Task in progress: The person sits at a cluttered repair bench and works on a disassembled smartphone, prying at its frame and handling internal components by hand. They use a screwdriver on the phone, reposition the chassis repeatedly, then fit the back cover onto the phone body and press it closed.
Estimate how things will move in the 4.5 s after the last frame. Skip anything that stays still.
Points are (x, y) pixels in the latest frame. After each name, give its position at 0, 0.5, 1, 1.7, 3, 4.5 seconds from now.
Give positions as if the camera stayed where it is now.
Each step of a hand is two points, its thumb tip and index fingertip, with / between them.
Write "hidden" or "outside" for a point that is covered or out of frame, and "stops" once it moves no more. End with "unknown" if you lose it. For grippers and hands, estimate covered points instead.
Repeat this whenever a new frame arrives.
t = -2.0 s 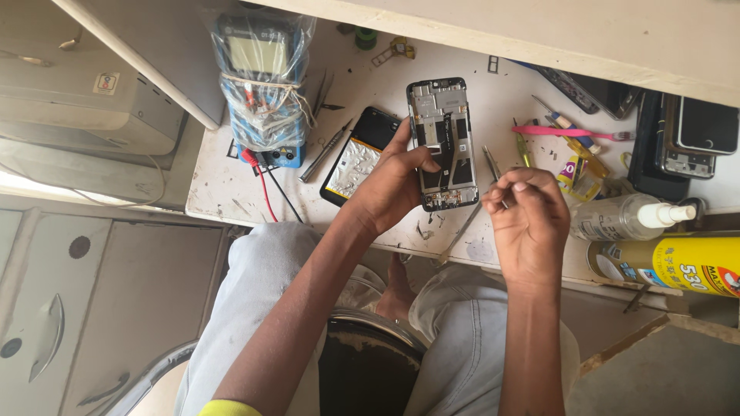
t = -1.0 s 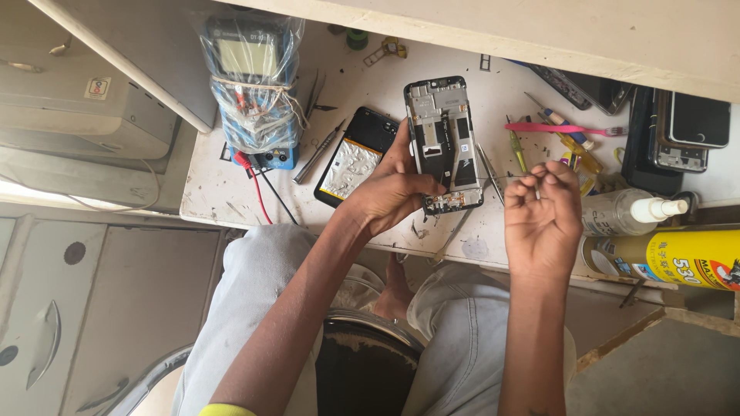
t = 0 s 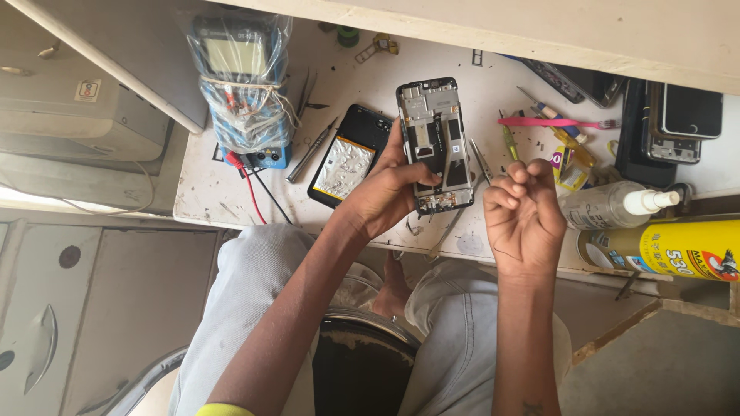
open smartphone chassis with flex cables: (435, 146) (441, 154) (442, 156) (445, 163) (457, 174) (453, 130)
left hand: (433, 182)/(425, 108) (436, 179)/(434, 114) (436, 170)/(440, 121) (441, 183)/(440, 128) (448, 215)/(444, 131) (451, 195)/(459, 156)
right hand: (539, 183)/(538, 171) (511, 171)/(517, 162) (524, 173)/(527, 163) (506, 177)/(531, 122) (529, 180)/(529, 134) (490, 171)/(488, 172)

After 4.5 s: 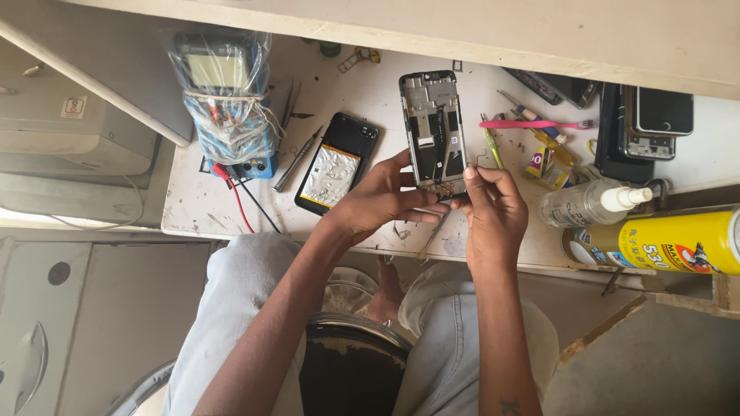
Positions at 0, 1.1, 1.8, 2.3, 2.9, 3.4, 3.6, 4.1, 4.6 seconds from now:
open smartphone chassis with flex cables: (434, 135) (434, 129) (435, 133) (430, 130) (431, 131) (429, 131) (424, 131) (389, 107) (401, 115)
left hand: (434, 198)/(441, 160) (425, 188)/(434, 152) (423, 191)/(431, 156) (423, 187)/(428, 155) (423, 189)/(433, 154) (432, 186)/(427, 163) (429, 184)/(421, 164) (400, 157)/(390, 141) (412, 165)/(407, 146)
right hand: (472, 174)/(470, 175) (471, 172)/(470, 166) (482, 173)/(482, 160) (453, 184)/(449, 175) (457, 180)/(450, 178) (452, 183)/(449, 179) (453, 187)/(446, 180) (452, 189)/(464, 183) (439, 178)/(448, 170)

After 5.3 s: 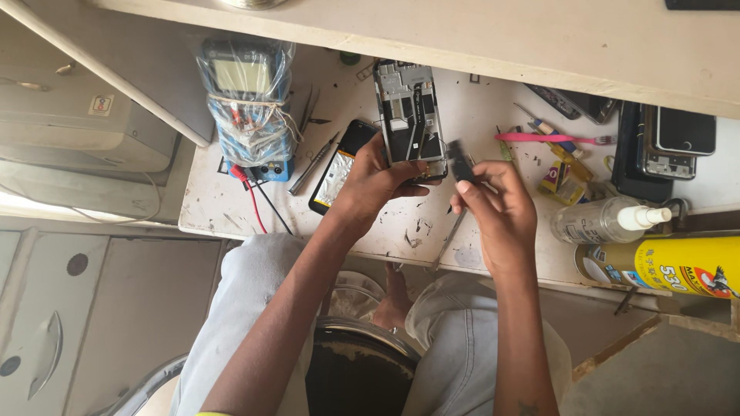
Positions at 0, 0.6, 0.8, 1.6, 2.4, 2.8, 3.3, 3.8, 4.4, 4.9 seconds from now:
open smartphone chassis with flex cables: (410, 119) (389, 121) (389, 121) (397, 127) (402, 126) (408, 124) (423, 126) (437, 120) (434, 119) (432, 115)
small black plastic speaker cover: (460, 165) (444, 176) (434, 181) (430, 178) (433, 177) (438, 174) (443, 177) (447, 174) stops
left hand: (421, 161)/(418, 146) (415, 164)/(417, 156) (417, 165)/(417, 156) (420, 164)/(419, 156) (422, 169)/(422, 161) (428, 187)/(431, 162) (434, 190)/(438, 159) (434, 188)/(446, 155) (429, 183)/(442, 152) (428, 184)/(441, 152)
right hand: (463, 185)/(472, 169) (446, 186)/(456, 151) (443, 185)/(454, 166) (444, 178)/(455, 167) (447, 177)/(454, 177) (447, 177)/(455, 173) (461, 173)/(463, 164) (469, 172)/(472, 161) stops

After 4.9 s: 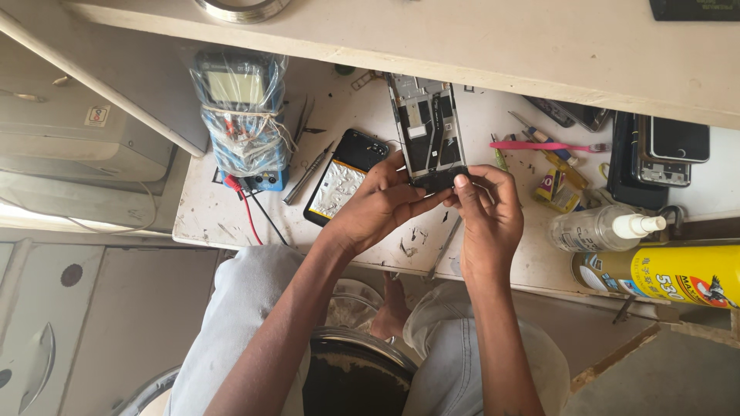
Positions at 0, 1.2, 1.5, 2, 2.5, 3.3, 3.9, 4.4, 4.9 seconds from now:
open smartphone chassis with flex cables: (425, 125) (430, 127) (430, 127) (431, 127) (424, 127) (414, 125) (419, 126) (440, 128) (428, 126)
small black plastic speaker cover: (441, 179) (440, 181) (441, 180) (442, 180) (443, 182) (462, 182) (475, 202) (454, 209) (470, 198)
left hand: (422, 194)/(435, 161) (428, 197)/(440, 160) (431, 198)/(440, 159) (418, 183)/(436, 160) (412, 180)/(428, 154) (416, 179)/(428, 153) (417, 186)/(429, 158) (426, 197)/(437, 175) (421, 191)/(436, 166)
right hand: (462, 181)/(471, 172) (463, 182)/(471, 174) (464, 181)/(474, 172) (464, 180)/(472, 173) (481, 178)/(485, 175) (492, 179)/(498, 177) (454, 184)/(456, 167) (435, 190)/(438, 184) (445, 185)/(447, 177)

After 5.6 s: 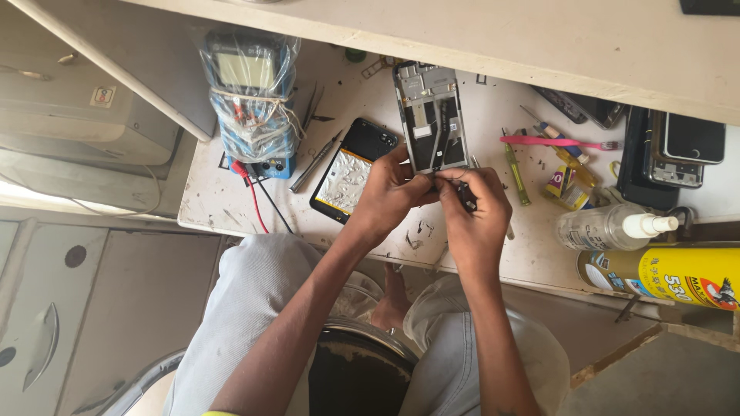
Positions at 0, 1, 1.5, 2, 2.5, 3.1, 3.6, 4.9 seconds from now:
open smartphone chassis with flex cables: (431, 120) (413, 117) (402, 114) (412, 115) (425, 120) (435, 123) (439, 124) (442, 121)
small black plastic speaker cover: (467, 196) (490, 190) (461, 181) (449, 181) stops
left hand: (430, 176)/(437, 155) (416, 164)/(427, 148) (411, 159)/(419, 145) (417, 163)/(423, 148) (423, 168)/(430, 151) (429, 171)/(437, 160) (431, 182)/(439, 163) (432, 184)/(440, 166)
right hand: (442, 183)/(444, 173) (502, 167)/(498, 134) (452, 191)/(441, 165) (464, 185)/(474, 160) (462, 176)/(471, 165) (475, 177)/(481, 174) (471, 177)/(477, 177) (473, 179)/(477, 170)

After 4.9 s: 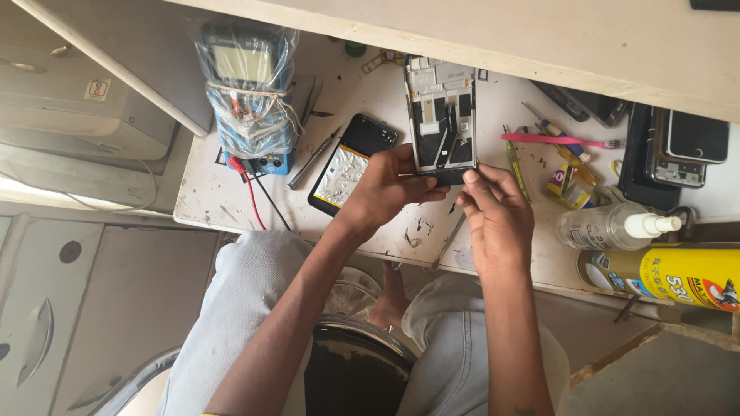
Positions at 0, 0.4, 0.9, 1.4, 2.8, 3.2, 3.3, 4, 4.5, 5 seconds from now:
open smartphone chassis with flex cables: (443, 118) (448, 120) (457, 123) (465, 127) (469, 131) (474, 137) (476, 139) (461, 127) (454, 121) (460, 123)
small black plastic speaker cover: (447, 177) (446, 180) (449, 181) (451, 185) (447, 190) (446, 196) (446, 194) (446, 186) (442, 175) (443, 179)
left hand: (432, 181)/(440, 164) (436, 185)/(442, 174) (438, 191)/(443, 177) (441, 194)/(450, 172) (434, 182)/(446, 159) (434, 187)/(447, 159) (434, 187)/(448, 161) (430, 173)/(436, 155) (429, 162)/(436, 146) (429, 181)/(435, 158)
right hand: (473, 177)/(478, 168) (462, 173)/(473, 159) (454, 176)/(470, 163) (467, 177)/(474, 169) (463, 182)/(465, 179) (460, 192)/(464, 172) (460, 192)/(465, 171) (477, 173)/(490, 167) (455, 180)/(483, 147) (465, 187)/(461, 172)

